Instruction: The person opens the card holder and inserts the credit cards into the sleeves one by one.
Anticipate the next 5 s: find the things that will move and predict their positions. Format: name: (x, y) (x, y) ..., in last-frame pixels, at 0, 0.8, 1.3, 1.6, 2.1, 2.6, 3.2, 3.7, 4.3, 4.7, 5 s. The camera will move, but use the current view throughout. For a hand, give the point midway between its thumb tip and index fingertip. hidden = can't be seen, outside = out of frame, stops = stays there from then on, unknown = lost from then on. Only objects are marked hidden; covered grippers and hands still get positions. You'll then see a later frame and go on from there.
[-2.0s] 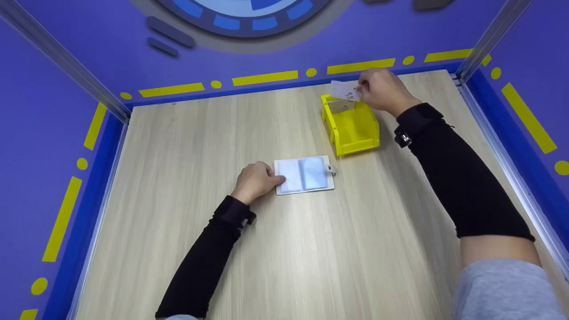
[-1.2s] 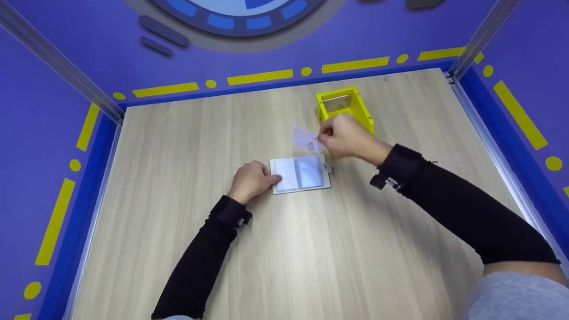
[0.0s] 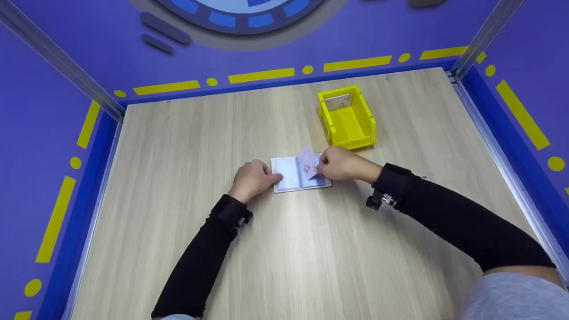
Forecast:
pale pink credit card: (309, 163) (308, 167) (306, 168) (303, 171) (299, 169) (294, 170) (289, 172) stops
right hand: (326, 175) (325, 180) (321, 181) (321, 183) (317, 182) (314, 182) (308, 182) (306, 177) (301, 179) (313, 161) (320, 162)

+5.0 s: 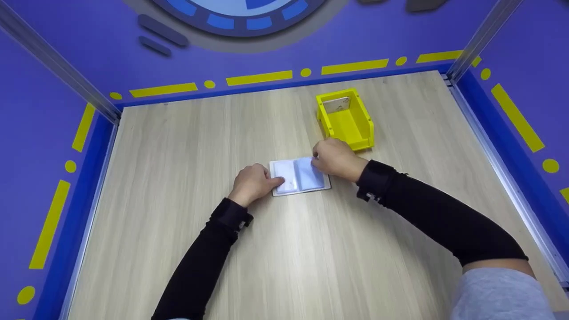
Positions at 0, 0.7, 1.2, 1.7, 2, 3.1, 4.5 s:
right hand: (318, 165) (317, 163) (316, 161) (314, 160) (314, 163) (299, 160) (288, 152)

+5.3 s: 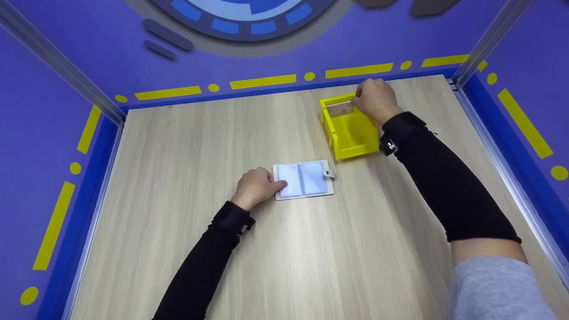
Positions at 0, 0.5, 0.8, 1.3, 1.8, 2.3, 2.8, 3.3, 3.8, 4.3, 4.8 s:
pale pink credit card: (340, 109) (340, 109) (340, 109) (339, 107) (340, 102) (339, 100) (313, 137) (310, 168) (314, 171) (313, 169) (310, 172)
right hand: (357, 104) (354, 103) (353, 100) (353, 100) (355, 97) (355, 102) (330, 138) (324, 168) (332, 176) stops

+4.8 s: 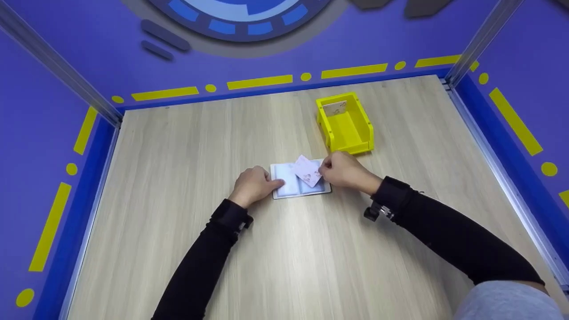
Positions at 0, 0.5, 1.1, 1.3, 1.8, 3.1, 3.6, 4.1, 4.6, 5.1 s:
pale pink credit card: (307, 171) (299, 175) (292, 174) (288, 174) (282, 176) (289, 177) stops
right hand: (325, 177) (318, 184) (313, 185) (311, 186) (308, 189) (323, 174) (333, 179) (341, 168) (342, 163) (325, 159)

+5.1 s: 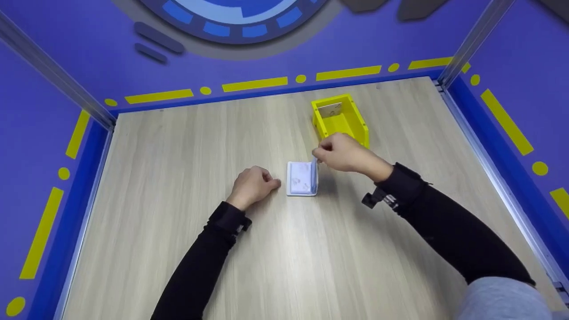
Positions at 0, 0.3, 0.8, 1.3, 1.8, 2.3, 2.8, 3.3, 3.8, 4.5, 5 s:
white card holder with clear sleeves: (302, 178) (291, 177) (288, 178) (288, 181) (287, 180) (285, 178) (288, 176) (287, 178) (286, 176) (297, 158) (290, 164)
left hand: (278, 188) (273, 187) (266, 183) (262, 182) (258, 180) (260, 179) (271, 176) (275, 181) (272, 185) (275, 180) (275, 180)
right hand: (321, 161) (303, 160) (287, 164) (279, 169) (273, 174) (278, 182) (294, 174) (299, 175) (296, 173) (303, 157) (295, 168)

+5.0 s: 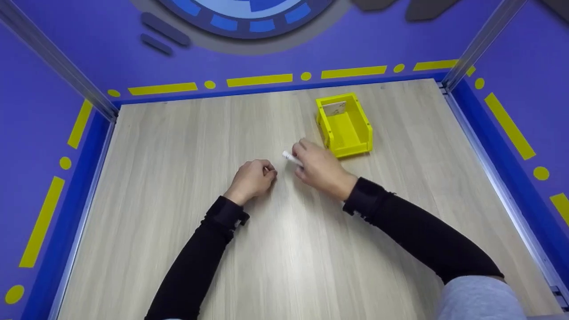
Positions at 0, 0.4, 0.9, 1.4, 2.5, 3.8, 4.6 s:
white card holder with clear sleeves: (293, 161) (285, 174) stops
left hand: (278, 176) (272, 174) (270, 174) (281, 183) (283, 172) (285, 187) (285, 187)
right hand: (299, 165) (287, 179) (292, 169) (312, 179) (308, 187) (311, 172) (300, 177)

